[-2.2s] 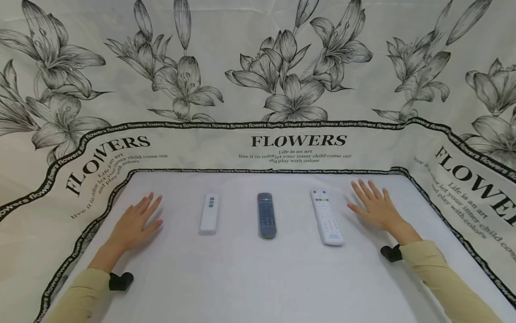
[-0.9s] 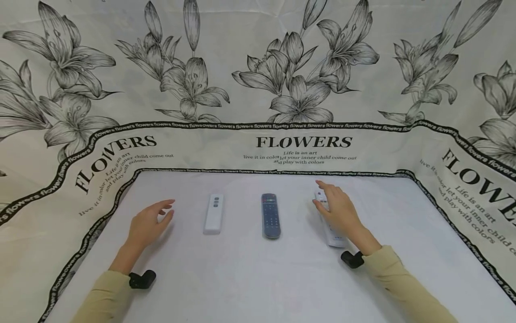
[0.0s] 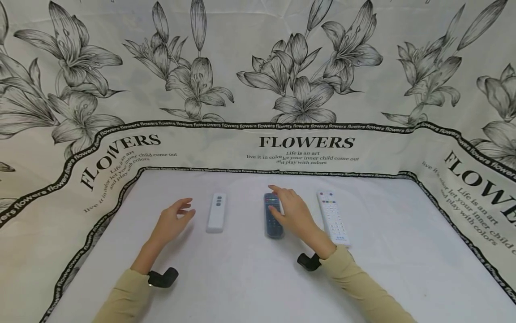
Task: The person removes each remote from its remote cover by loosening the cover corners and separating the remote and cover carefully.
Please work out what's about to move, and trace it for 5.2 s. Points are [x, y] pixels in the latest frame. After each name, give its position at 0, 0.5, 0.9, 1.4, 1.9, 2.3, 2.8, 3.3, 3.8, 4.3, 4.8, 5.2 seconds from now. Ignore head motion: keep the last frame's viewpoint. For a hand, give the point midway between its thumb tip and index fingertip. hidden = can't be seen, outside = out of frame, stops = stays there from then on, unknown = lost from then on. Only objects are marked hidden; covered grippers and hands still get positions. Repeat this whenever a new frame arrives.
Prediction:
small white remote in translucent cover: [216, 212] [216, 212] [216, 212] [216, 212] [216, 212] [216, 213] [217, 213] [216, 213] [218, 211] [215, 205] [211, 203] [210, 201]
left hand: [201, 203] [207, 200] [213, 194] [218, 197] [220, 200] [220, 202] [223, 203] [221, 203] [218, 204] [217, 202] [215, 201] [214, 198]
right hand: [277, 196] [257, 198] [244, 197] [234, 199] [232, 202] [231, 205] [231, 206] [232, 205] [234, 206] [231, 202] [228, 201] [226, 199]

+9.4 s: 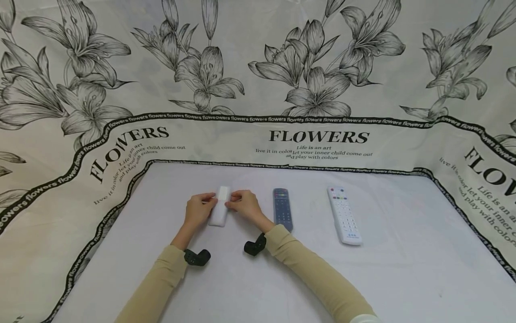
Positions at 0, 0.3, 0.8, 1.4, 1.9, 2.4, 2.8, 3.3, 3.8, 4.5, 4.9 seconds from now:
left hand: [224, 196] [223, 197] [223, 198] [223, 183] [223, 186] [224, 189] [225, 188] [225, 186] stops
right hand: [237, 199] [237, 200] [237, 201] [241, 187] [239, 187] [238, 190] [237, 189] [235, 187] stops

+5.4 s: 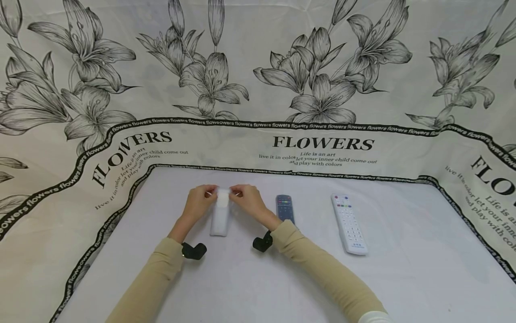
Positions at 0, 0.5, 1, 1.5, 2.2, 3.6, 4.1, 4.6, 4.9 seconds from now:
right hand: [238, 191] [238, 187] [240, 185] [241, 184] [238, 185] [237, 189] [237, 194] [236, 201] [237, 199]

